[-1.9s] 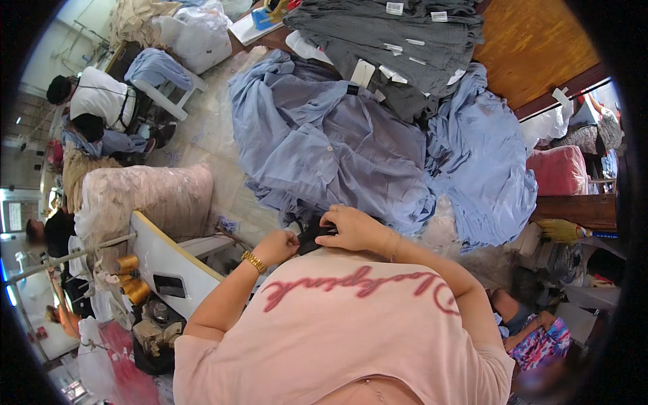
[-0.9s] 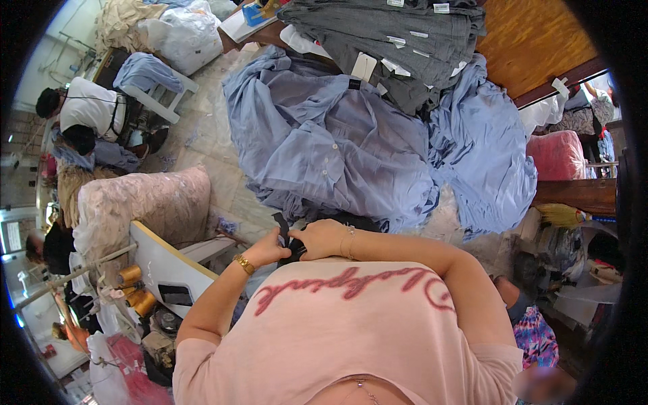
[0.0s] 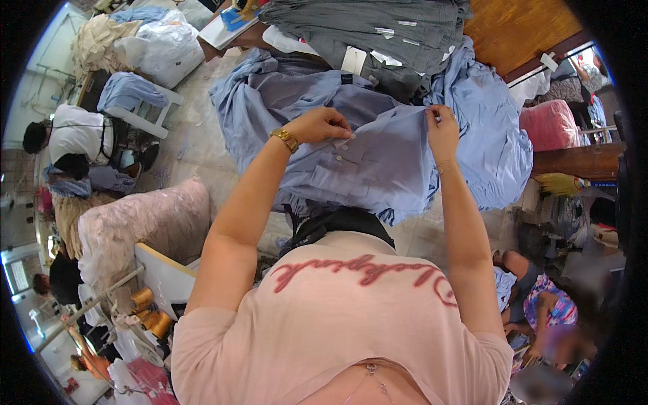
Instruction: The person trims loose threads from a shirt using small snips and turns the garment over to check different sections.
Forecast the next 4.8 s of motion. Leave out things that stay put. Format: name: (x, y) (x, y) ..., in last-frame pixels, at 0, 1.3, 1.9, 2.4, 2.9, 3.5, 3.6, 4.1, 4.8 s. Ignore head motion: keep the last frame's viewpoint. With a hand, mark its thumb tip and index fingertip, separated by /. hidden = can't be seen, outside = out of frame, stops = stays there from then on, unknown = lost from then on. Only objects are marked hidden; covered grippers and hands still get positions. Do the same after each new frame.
light blue button shirt: (342, 144) (332, 136) (333, 143) (328, 144) stops
small red thread snips: (436, 116) (399, 161) (406, 167) (399, 154) (397, 143) (401, 140) (403, 161) (397, 169) (399, 167)
left hand: (349, 136)/(345, 137) (378, 153)/(374, 144) (376, 143)/(376, 134) (369, 146)/(372, 136) (368, 152)/(369, 140) (367, 152)/(371, 138) (367, 151)/(371, 138) (370, 148)/(375, 137) (371, 146)/(367, 137)
right hand: (428, 111)/(431, 107) (384, 148)/(383, 149) (396, 155)/(394, 145) (392, 155)/(385, 143) (377, 147)/(380, 149) (387, 137)/(380, 142) (402, 136)/(387, 140) (390, 155)/(379, 161) (386, 153)/(380, 161)

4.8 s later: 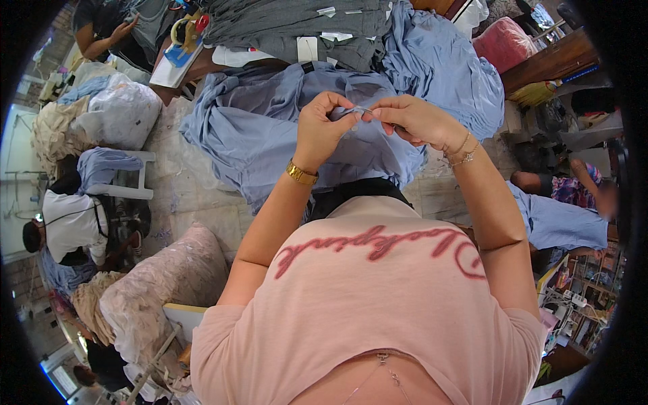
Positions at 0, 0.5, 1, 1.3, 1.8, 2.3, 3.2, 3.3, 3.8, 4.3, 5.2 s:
light blue button shirt: (312, 132) (310, 132) (313, 127) (308, 127) (314, 124) (335, 87) (319, 124) stops
small red thread snips: (391, 123) (389, 122) (397, 105) (378, 104) (389, 117) (387, 106) (383, 83) (383, 87) (389, 85) (401, 87) (407, 97)
left hand: (357, 115)/(350, 109) (356, 115)/(351, 112) (351, 112)/(346, 109) (352, 119)/(344, 110) (322, 92)/(333, 86) (322, 18)/(318, 6) (350, 92)/(337, 89) (355, 87)/(343, 84) (354, 93)/(348, 86) (361, 90)/(355, 78) (362, 90)/(358, 81)
right hand: (375, 114)/(371, 125) (375, 112)/(368, 123) (381, 110)/(377, 104) (364, 119)/(361, 111) (366, 120)/(371, 98) (333, 20)/(324, 20) (357, 89)/(354, 77) (360, 88)/(356, 76) (361, 83)/(358, 81) (380, 66)/(378, 69) (395, 71)/(378, 85)

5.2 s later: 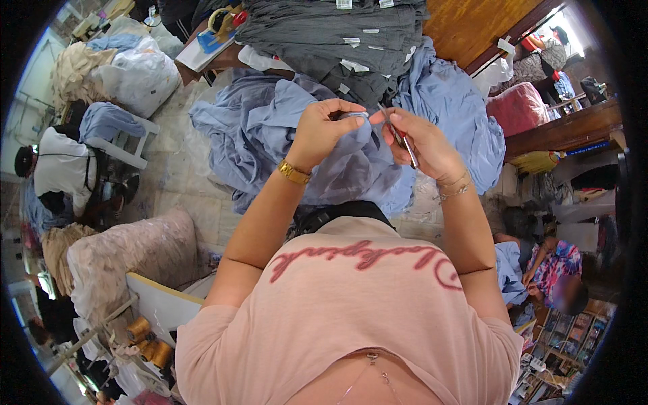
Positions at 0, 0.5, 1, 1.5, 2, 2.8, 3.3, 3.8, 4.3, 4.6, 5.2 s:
small red thread snips: (400, 137) (401, 141) (399, 140) (397, 139) (396, 142) (391, 116) (396, 151) (395, 146) (396, 147) (395, 146) (397, 153)
right hand: (395, 111)/(376, 120) (388, 121)/(374, 134) (386, 121)/(373, 135) (382, 120)/(376, 138) (380, 128)/(381, 140) (374, 116)/(379, 115) (388, 126)/(372, 137) (388, 125)/(372, 135) (386, 126)/(373, 139) (384, 129)/(380, 144) (386, 133)/(383, 145)

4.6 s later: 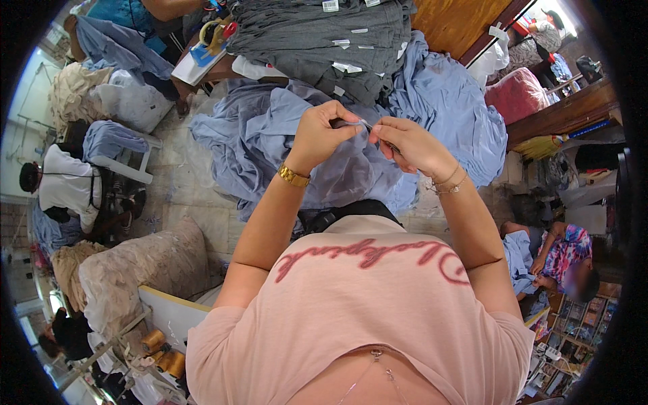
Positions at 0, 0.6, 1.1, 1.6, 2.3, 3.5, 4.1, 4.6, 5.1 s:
light blue button shirt: (316, 148) (317, 149) (317, 152) (316, 155) (324, 153) (325, 153) (326, 152) (329, 151) (334, 153)
small red thread snips: (391, 146) (394, 153) (386, 119) (380, 122) (380, 103) (386, 122) (388, 122) stops
left hand: (358, 130)/(354, 123) (359, 131)/(355, 126) (358, 134)/(356, 126) (368, 117)/(362, 105) (358, 117)/(356, 104) (361, 117)/(357, 107) stops
right hand: (378, 129)/(376, 144) (381, 133)/(379, 145) (367, 125)/(366, 124) (370, 117)/(376, 114) (360, 102)/(362, 108) (381, 114)/(374, 124) (384, 114)/(377, 124) (385, 113)/(381, 126) (386, 113)/(383, 126)

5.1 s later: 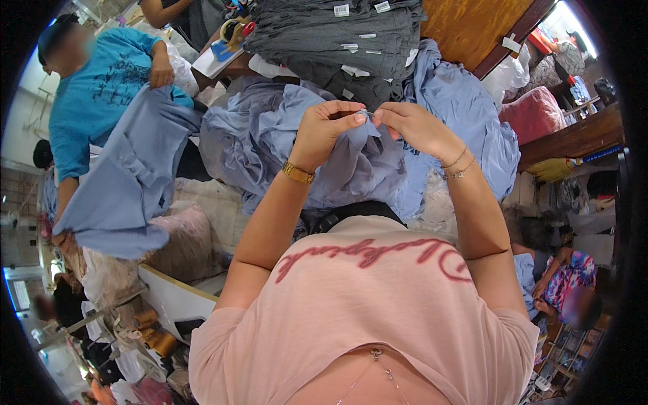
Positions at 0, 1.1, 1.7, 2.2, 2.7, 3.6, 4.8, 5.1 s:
light blue button shirt: (326, 148) (309, 151) (303, 143) (297, 140) (295, 139) (322, 163) stops
small red thread snips: (388, 123) hidden hidden hidden hidden (215, 223) hidden hidden
light blue button shirt: (127, 177) (127, 177) (127, 177) (157, 206) (147, 244) (158, 243) (139, 193) (166, 172)
left hand: (362, 117)/(361, 108) (337, 106)/(331, 96) (89, 291)/(84, 300) (154, 280)/(155, 278) (149, 298)/(151, 285) (134, 264)/(136, 249) (146, 159)/(139, 158) (175, 135)/(168, 134)
right hand: (383, 115)/(381, 128) (381, 112)/(382, 110) (387, 135)/(386, 140) (327, 123)/(327, 125) (316, 122)/(313, 126) (220, 228)/(210, 221) (88, 228)/(72, 210) (106, 188)/(100, 167)

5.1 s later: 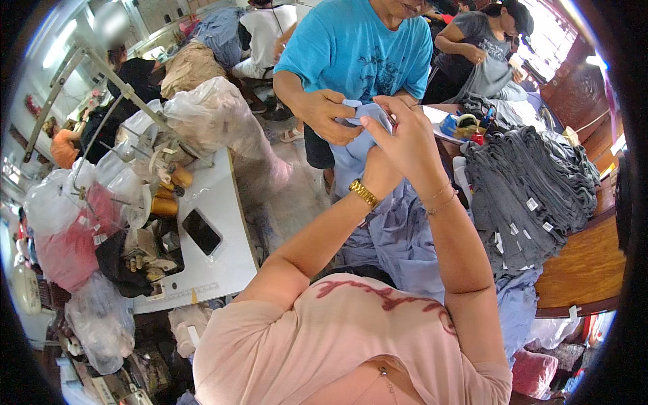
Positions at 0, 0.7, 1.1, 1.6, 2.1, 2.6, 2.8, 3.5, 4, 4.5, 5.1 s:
small red thread snips: hidden hidden (525, 104) hidden hidden hidden hidden hidden outside hidden hidden
light blue button shirt: (359, 147) (391, 152) (422, 152) (503, 186) (531, 256) (551, 308) (538, 344) (508, 371) (522, 349) (490, 347) (497, 345)
left hand: (414, 153)/(410, 144) (445, 177)/(450, 159) (364, 125)/(370, 95) (466, 148)/(488, 111) (508, 140)/(512, 130) (573, 196)/(573, 185) (570, 252)/(571, 235) (558, 316)/(563, 304) (528, 321)/(529, 329) (480, 334)/(481, 335) (508, 309)/(518, 304)
right hand: (370, 117)/(380, 99) (446, 114)/(444, 108) (503, 96)/(500, 92) unknown

